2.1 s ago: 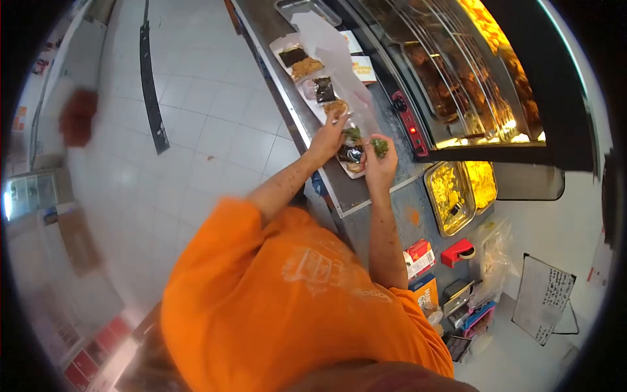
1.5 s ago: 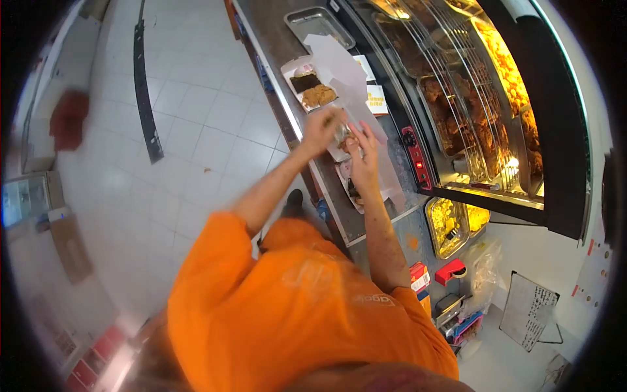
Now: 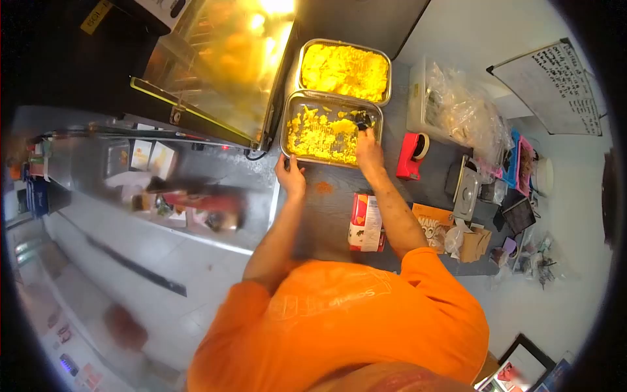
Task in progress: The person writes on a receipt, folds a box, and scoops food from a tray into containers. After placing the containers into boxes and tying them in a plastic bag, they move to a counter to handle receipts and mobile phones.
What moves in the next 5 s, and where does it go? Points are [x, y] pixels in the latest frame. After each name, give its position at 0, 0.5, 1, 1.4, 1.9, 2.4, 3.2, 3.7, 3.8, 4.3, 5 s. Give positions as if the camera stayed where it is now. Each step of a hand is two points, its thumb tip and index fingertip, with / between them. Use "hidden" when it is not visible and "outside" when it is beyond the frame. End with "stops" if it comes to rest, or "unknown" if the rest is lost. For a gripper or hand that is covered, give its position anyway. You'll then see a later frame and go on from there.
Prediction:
black serving scoop: [362, 121] [297, 136] [315, 143] [318, 144] [333, 145] [302, 138] [306, 144] [215, 223] [206, 226] [200, 225] [387, 93]
left hand: [291, 157]/[281, 152] [292, 156]/[284, 149] [293, 156]/[285, 152] [293, 156]/[285, 151] [297, 152]/[289, 145] [303, 155]/[293, 148] [291, 218]/[284, 204] [205, 255]/[210, 249] [202, 251]/[210, 242] [187, 255]/[193, 251] [295, 155]/[300, 153]
right hand: [361, 140]/[361, 139] [319, 148]/[320, 146] [336, 148]/[334, 145] [339, 149]/[339, 147] [344, 160]/[341, 156] [309, 147]/[308, 145] [338, 151]/[334, 149] [233, 225]/[233, 222] [223, 234]/[221, 230] [222, 230]/[220, 225] [395, 101]/[393, 99]

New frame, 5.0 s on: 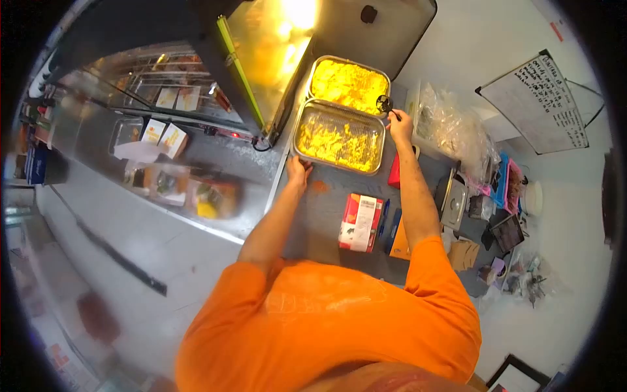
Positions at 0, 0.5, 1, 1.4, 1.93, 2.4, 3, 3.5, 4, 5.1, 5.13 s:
nearly empty metal tray of scrambled egg: [339, 137] [328, 168] [269, 200] [136, 243] [103, 261] [105, 243] [124, 250] [137, 254] [126, 256] [119, 259] [119, 259]
black serving scoop: [384, 103] [374, 98] [377, 97] [325, 143] [171, 194] [185, 195] [384, 82] [367, 101] [369, 92] [143, 185] [141, 184]
left hand: [297, 154]/[302, 153] [283, 203]/[285, 197] [219, 255]/[226, 243] [147, 293]/[147, 283] [120, 294]/[120, 287] [124, 276]/[121, 271] [142, 295]/[140, 286] [151, 299]/[151, 289] [148, 293]/[145, 287] [136, 293]/[138, 288] [136, 293]/[138, 288]
right hand: [391, 112]/[390, 111] [377, 104]/[376, 102] [383, 101]/[384, 107] [350, 156]/[351, 165] [180, 198]/[182, 193] [205, 196]/[207, 200] [389, 93]/[389, 95] [373, 102]/[374, 104] [382, 104]/[384, 113] [151, 189]/[152, 185] [150, 188]/[151, 184]

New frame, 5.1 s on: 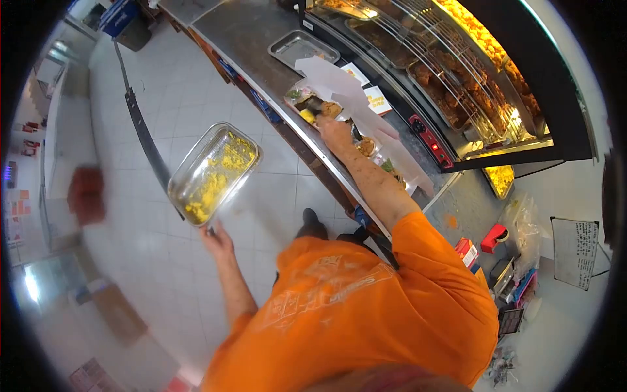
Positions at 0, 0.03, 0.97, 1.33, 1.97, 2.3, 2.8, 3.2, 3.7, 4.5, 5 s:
nearly empty metal tray of scrambled egg: [214, 173] [214, 174] [307, 223] [312, 257] [371, 257] [372, 236] hidden hidden hidden hidden hidden
full metal tray of scrambled egg: [500, 179] [500, 179] [500, 179] [500, 179] [500, 179] [500, 179] [500, 179] [500, 179] [490, 169] [481, 187] [481, 187]
black serving scoop: [312, 115] [311, 112] [504, 184] [487, 205] stops
red meal box with white interior: [394, 174] [394, 174] [394, 174] [394, 174] [394, 174] [394, 174] [394, 174] [394, 174] [394, 174] [392, 187] [397, 198]
left hand: [203, 224]/[205, 217] [204, 224]/[205, 217] [282, 281]/[278, 267] [273, 297]/[276, 286] [354, 274]/[349, 269] [364, 255]/[358, 250] [368, 258]/[367, 252] [320, 272]/[317, 269] [326, 245]/[325, 241] [349, 178]/[353, 172] [400, 181]/[402, 167]
right hand: [320, 126]/[322, 122] [321, 125]/[323, 121] [509, 191]/[501, 193] [419, 271]/[408, 269] [389, 301]/[390, 299] [396, 303]/[395, 302] [393, 306]/[392, 305] [499, 202]/[493, 194] [478, 185]/[480, 181] [439, 196]/[453, 176] [403, 219]/[412, 203]

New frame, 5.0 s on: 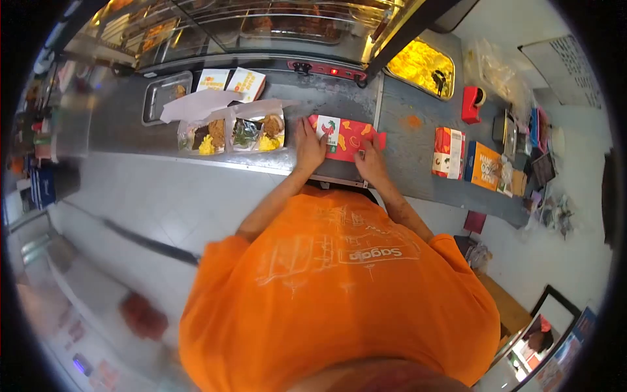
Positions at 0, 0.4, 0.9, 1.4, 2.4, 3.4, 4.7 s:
red meal box with white interior: [342, 138] [339, 139] [336, 142] [340, 138] [346, 133] [346, 131] [402, 153]
left hand: [322, 132]/[312, 120] [313, 131]/[314, 134] [316, 142]/[310, 136] [326, 162]/[343, 141] [347, 158]/[355, 125] [363, 154]/[354, 134] [407, 168]/[402, 140]
right hand: [354, 160]/[351, 140] [372, 136]/[370, 134] [369, 138]/[369, 135] [366, 159]/[357, 147] [368, 148]/[365, 137] [479, 114]/[475, 116] [451, 156]/[472, 148]

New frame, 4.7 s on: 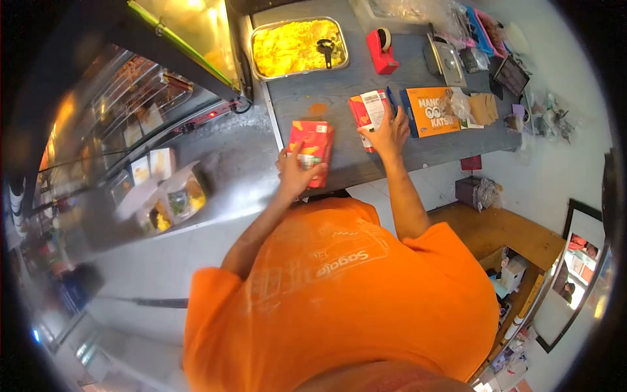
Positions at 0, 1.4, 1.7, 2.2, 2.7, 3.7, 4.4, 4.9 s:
red meal box with white interior: [310, 153] [360, 129] stops
red meal box with white interior: [185, 197] [195, 186] [205, 173] [215, 175] [209, 182] [228, 182] [305, 118] [323, 139]
left hand: [318, 167]/[300, 142] [186, 202]/[170, 200] [193, 188]/[178, 181] [186, 188]/[194, 188] [197, 195]/[190, 176] [239, 198]/[219, 180] [322, 149]/[305, 120] [334, 158]/[313, 128]
right hand: [368, 127]/[387, 105] [232, 197]/[209, 185] [223, 167]/[224, 158] [228, 145]/[230, 145] [228, 177]/[215, 154] [399, 52]/[401, 57] [393, 71]/[391, 75] [359, 143]/[369, 125]

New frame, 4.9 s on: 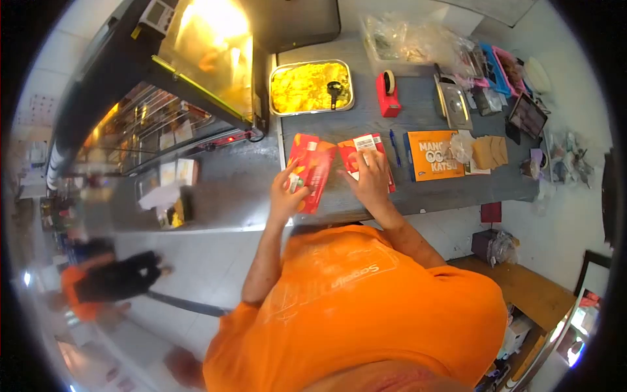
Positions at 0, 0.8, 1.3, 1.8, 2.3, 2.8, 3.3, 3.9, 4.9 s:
red meal box with white interior: [309, 172] [352, 166] stops
red meal box with white interior: [172, 213] [172, 213] [173, 213] [215, 207] [224, 208] [227, 207] [214, 210] [226, 207] [231, 207]
red meal box with receipt attached: [373, 160] [375, 147] [375, 158] stops
left hand: [312, 189]/[297, 161] [322, 182]/[318, 169] [183, 216]/[180, 215] [201, 215]/[194, 210] [198, 217]/[201, 215] [201, 217]/[201, 214] [188, 216]/[188, 217] [204, 216]/[204, 210] [211, 220]/[207, 211]
right hand: [337, 179]/[350, 164] [349, 175]/[359, 149] [230, 180]/[230, 170] [228, 187]/[230, 182] [234, 188]/[237, 186] [241, 192]/[243, 190] [225, 210]/[222, 205] [234, 200]/[241, 194] [236, 200]/[241, 190]

